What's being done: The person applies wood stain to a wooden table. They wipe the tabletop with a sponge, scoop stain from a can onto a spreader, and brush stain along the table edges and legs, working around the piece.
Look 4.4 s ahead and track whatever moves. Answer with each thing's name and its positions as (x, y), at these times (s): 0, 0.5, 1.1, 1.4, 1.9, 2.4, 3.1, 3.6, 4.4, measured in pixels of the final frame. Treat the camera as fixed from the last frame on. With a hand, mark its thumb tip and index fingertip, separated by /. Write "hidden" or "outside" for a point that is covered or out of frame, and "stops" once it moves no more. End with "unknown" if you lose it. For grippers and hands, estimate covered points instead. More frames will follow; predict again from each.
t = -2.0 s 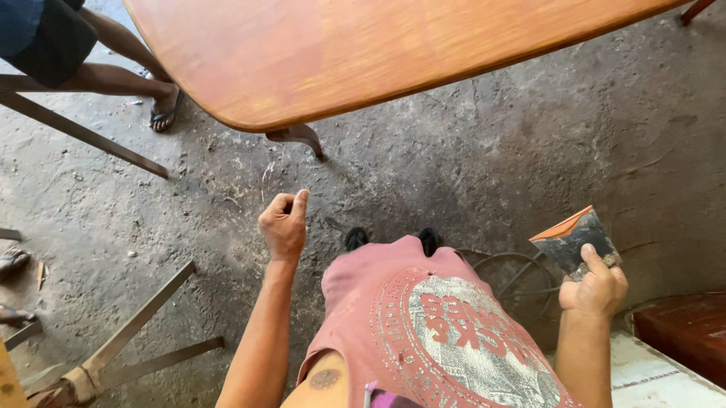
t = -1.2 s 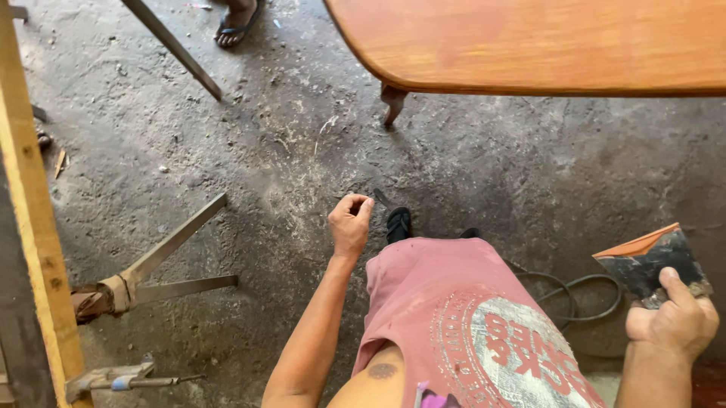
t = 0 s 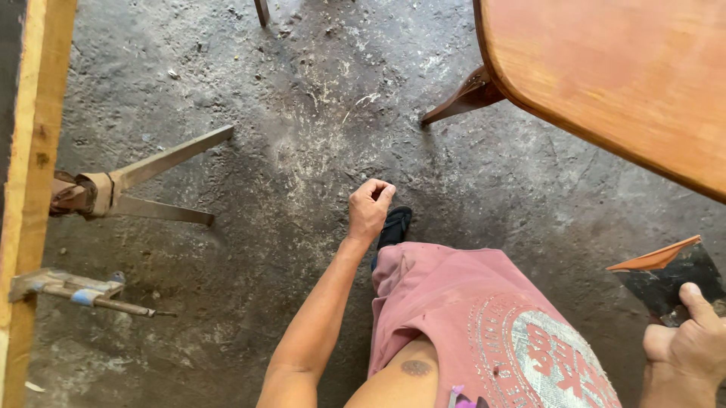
flat metal spreader: (669, 280) (669, 269) (657, 311) (667, 364) (682, 394) outside outside outside outside
left hand: (392, 187)/(390, 189) (387, 189)/(383, 191) (410, 191)/(401, 194) (445, 189)/(439, 187) (564, 214)/(548, 211) (689, 252)/(675, 247) outside (724, 234)/(716, 200) outside/(724, 199)
right hand: (687, 291)/(693, 278) (682, 278)/(695, 265) (673, 324)/(685, 313) (682, 379)/(690, 370) outside/(697, 405) outside outside outside outside

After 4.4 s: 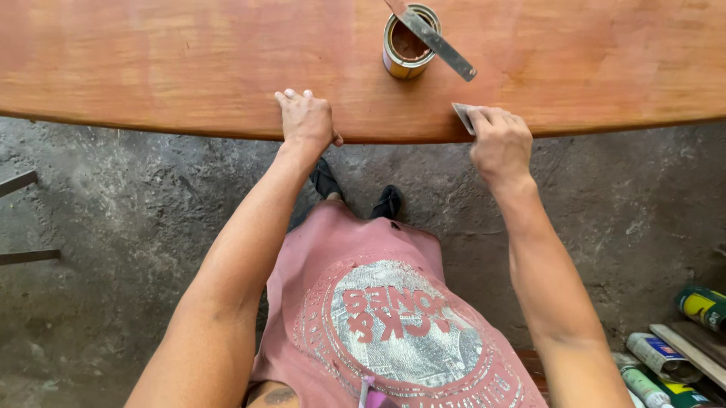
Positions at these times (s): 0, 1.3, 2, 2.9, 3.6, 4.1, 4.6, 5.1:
flat metal spreader: (466, 117) (492, 153) (487, 152) (496, 117) (478, 104) (456, 147) (470, 128) (536, 129)
right hand: (473, 133)/(465, 120) (482, 166)/(473, 149) (484, 167)/(475, 151) (507, 123)/(499, 114) (496, 106)/(488, 92) (454, 166)/(445, 146) (473, 146)/(465, 132) (532, 138)/(527, 128)

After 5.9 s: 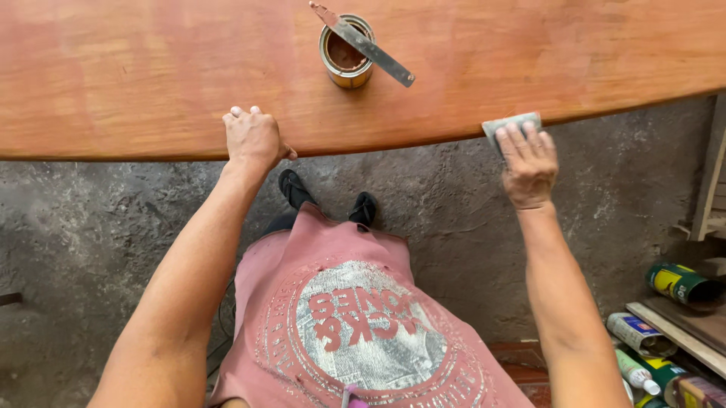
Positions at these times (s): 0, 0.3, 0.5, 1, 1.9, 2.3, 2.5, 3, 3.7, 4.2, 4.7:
flat metal spreader: (512, 130) (528, 121) (506, 111) (452, 157) (529, 243) (501, 247) (494, 220) (585, 137) (623, 9) (598, 10) outside
left hand: (294, 157)/(261, 132) (292, 159)/(262, 132) (290, 159)/(258, 131) (289, 159)/(256, 129) (303, 152)/(265, 103) (297, 179)/(275, 117) (296, 180)/(271, 117) (327, 132)/(294, 117) (428, 120)/(383, 65) (429, 124)/(380, 59) (430, 121)/(381, 59)
right hand: (510, 147)/(500, 131) (539, 131)/(534, 124) (517, 122)/(509, 116) (493, 149)/(477, 137) (529, 250)/(539, 244) (507, 256)/(516, 249) (500, 230)/(507, 222) (592, 147)/(596, 134) (638, 10)/outside (598, 7)/outside outside

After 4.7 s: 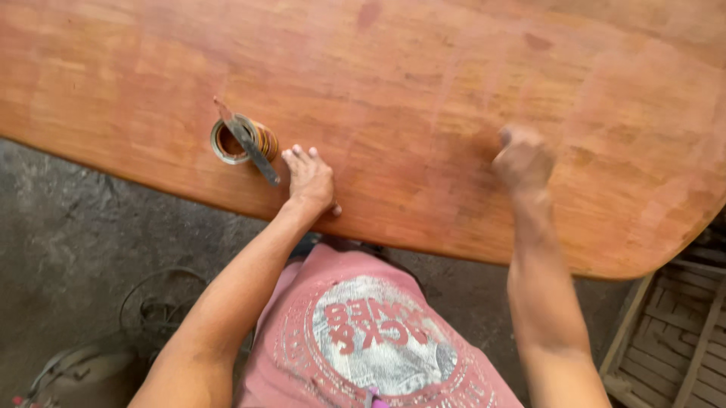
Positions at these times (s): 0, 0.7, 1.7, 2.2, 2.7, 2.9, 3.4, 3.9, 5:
flat metal spreader: (505, 138) (426, 185) (375, 169) (460, 121) (429, 63) (384, 70) (358, 123) (427, 69) (431, 87)
right hand: (497, 146)/(488, 144) (415, 187)/(414, 172) (383, 165)/(372, 158) (451, 125)/(445, 126) (425, 62)/(422, 65) (365, 74)/(364, 65) (369, 109)/(372, 106) (437, 58)/(428, 48) (435, 85)/(422, 77)

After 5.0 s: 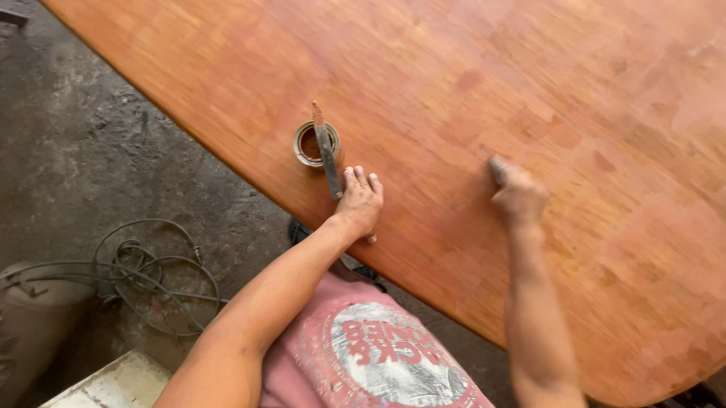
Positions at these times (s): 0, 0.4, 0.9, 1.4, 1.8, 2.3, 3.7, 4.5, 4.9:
flat metal spreader: (497, 168) (490, 289) (464, 274) (257, 233) (179, 225) (151, 196) (278, 187) (304, 220) (325, 314)
narrow metal putty knife: (326, 150) (326, 150) (326, 150) (326, 150) (326, 150) (355, 145) (309, 275) (337, 403) outside
left hand: (369, 240)/(372, 175) (367, 249)/(368, 216) (248, 216)/(245, 223) (210, 252)/(197, 213) (170, 230)/(167, 229) (143, 203)/(140, 202) (266, 174)/(269, 171) (288, 212)/(296, 212) (313, 308)/(323, 305)
right hand: (501, 167)/(492, 156) (489, 288)/(491, 278) (465, 283)/(467, 273) (269, 250)/(262, 236) (205, 238)/(196, 217) (364, 157)/(387, 145) (312, 299)/(321, 289) outside outside

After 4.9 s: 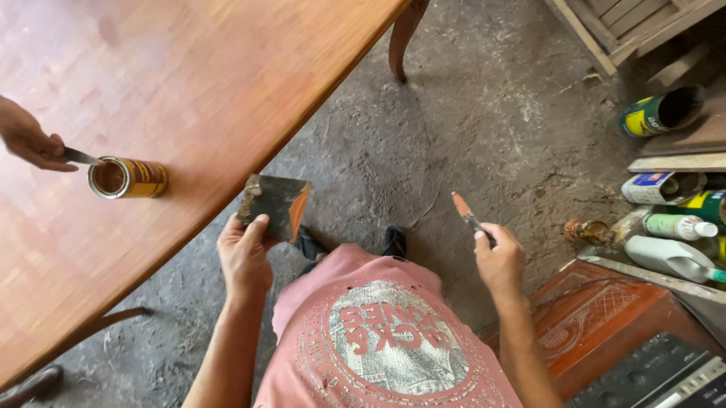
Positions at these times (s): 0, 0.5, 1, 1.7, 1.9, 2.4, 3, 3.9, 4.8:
flat metal spreader: (275, 207) (304, 210) (306, 205) (323, 195) (319, 189) (250, 170) (213, 165) (250, 130) (219, 134)
narrow metal putty knife: (473, 221) (447, 204) (460, 196) (405, 198) (362, 188) (249, 200) (173, 204) (310, 163) (407, 141)
left hand: (263, 216)/(264, 207) (287, 217)/(289, 209) (296, 216)/(288, 212) (304, 200)/(303, 187) (292, 196)/(292, 181) (220, 178)/(221, 164) (187, 172)/(188, 160) (233, 142)/(237, 139) (414, 198)/(414, 194)
right hand: (479, 231)/(480, 222) (458, 217)/(457, 206) (472, 212)/(467, 203) (421, 204)/(415, 191) (387, 191)/(375, 174) (291, 205)/(271, 189) (225, 206)/(206, 189) (341, 178)/(342, 157) (408, 144)/(405, 138)

